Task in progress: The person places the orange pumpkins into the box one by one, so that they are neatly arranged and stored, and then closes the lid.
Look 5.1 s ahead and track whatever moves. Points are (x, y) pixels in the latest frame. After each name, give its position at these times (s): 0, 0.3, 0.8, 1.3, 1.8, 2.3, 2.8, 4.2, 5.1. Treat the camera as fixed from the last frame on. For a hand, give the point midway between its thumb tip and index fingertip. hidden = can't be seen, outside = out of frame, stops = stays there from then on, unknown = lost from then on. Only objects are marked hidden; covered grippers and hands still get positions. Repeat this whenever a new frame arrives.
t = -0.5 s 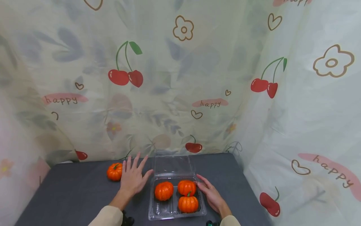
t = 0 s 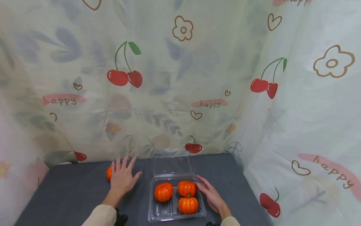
small orange pumpkin: (114, 173) (115, 172) (116, 172) (117, 172) (118, 173) (121, 172) (123, 172) (135, 174) (145, 177)
left hand: (140, 162) (135, 163) (128, 165) (124, 170) (125, 169) (126, 168) (127, 165) (139, 170) (149, 171)

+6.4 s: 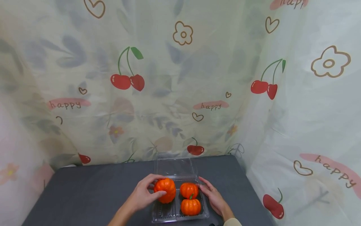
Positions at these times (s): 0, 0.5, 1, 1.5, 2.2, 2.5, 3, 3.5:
small orange pumpkin: (165, 188) (167, 199) (169, 203) (169, 207) stops
left hand: (166, 182) (169, 192) (170, 196) (170, 202) (172, 205) (174, 205) (175, 203) (167, 185)

